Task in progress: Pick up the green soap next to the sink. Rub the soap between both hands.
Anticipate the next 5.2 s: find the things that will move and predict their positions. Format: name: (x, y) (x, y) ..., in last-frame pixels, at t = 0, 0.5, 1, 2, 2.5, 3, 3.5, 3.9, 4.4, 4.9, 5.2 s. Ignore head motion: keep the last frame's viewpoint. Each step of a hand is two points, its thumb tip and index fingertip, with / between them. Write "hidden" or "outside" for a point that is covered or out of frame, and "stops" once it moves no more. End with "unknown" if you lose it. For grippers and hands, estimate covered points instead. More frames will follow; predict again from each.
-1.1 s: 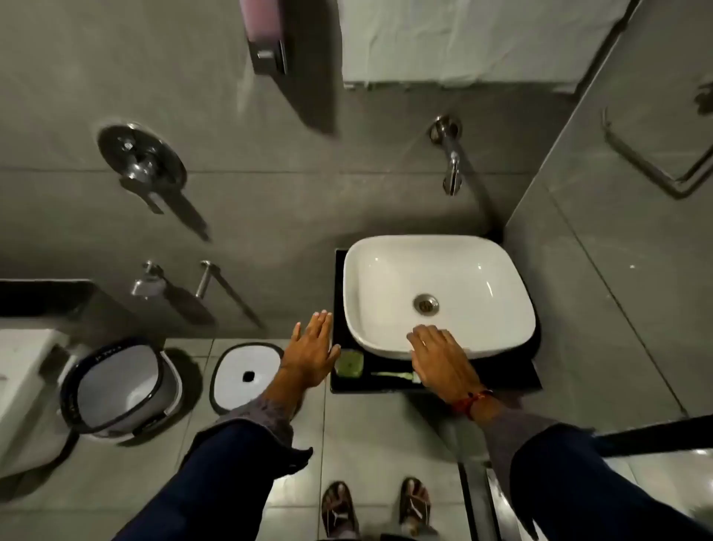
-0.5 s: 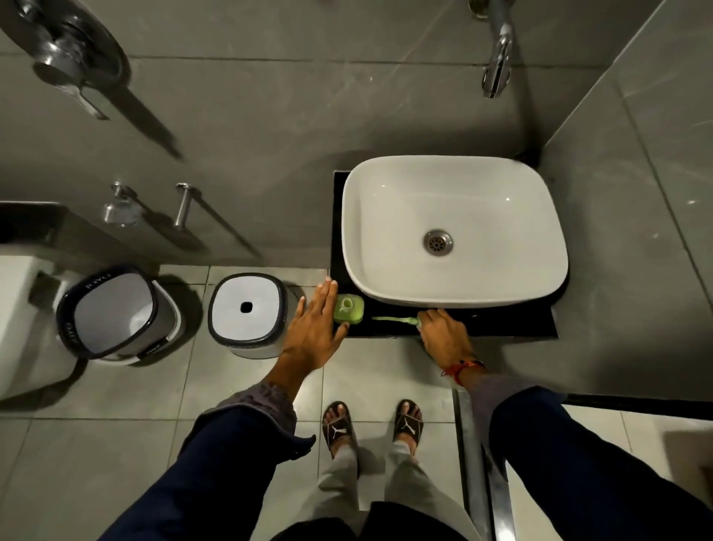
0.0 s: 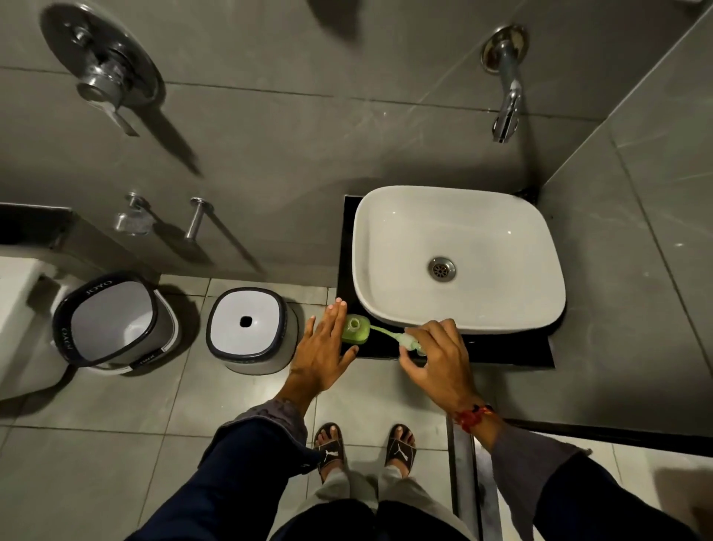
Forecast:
soap pump top with dip tube: (403, 339) (378, 328) (352, 323) (351, 324) (353, 321) (353, 318) (351, 315) (353, 319) stops
left hand: (357, 345)/(341, 303) (359, 345)/(342, 304) (358, 346)/(342, 306) (361, 349)/(341, 305) (361, 353)/(344, 307) (355, 356)/(341, 313) (349, 356)/(342, 311) stops
right hand: (406, 344)/(410, 332) (377, 336)/(383, 323) (349, 326)/(351, 310) (348, 329)/(356, 313) (352, 329)/(355, 316) (341, 322)/(362, 312) (346, 328)/(357, 310) (342, 323)/(361, 321) (348, 328)/(351, 314) (349, 321)/(362, 314) (350, 329)/(358, 316)

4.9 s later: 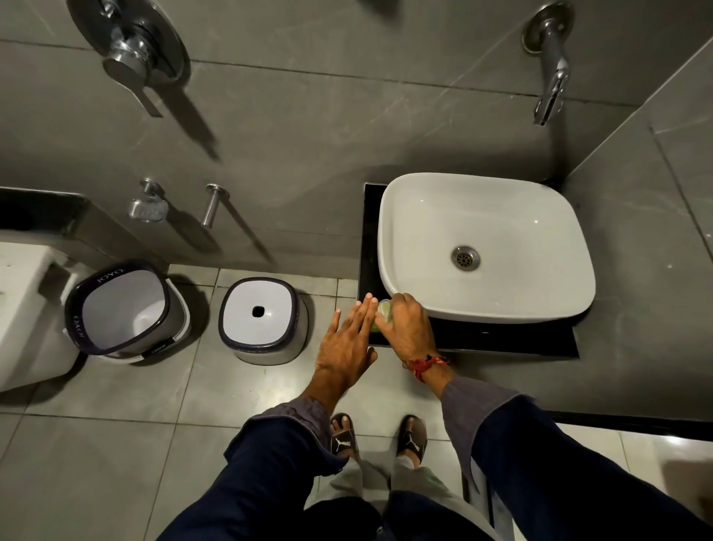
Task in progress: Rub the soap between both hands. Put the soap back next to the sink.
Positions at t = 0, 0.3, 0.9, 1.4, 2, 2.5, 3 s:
right hand: (379, 308)/(391, 302) (380, 316)/(387, 303) (379, 310)/(393, 304) (377, 316)/(391, 310) (384, 342)/(374, 301) (407, 359)/(387, 317) (385, 369)/(388, 312)

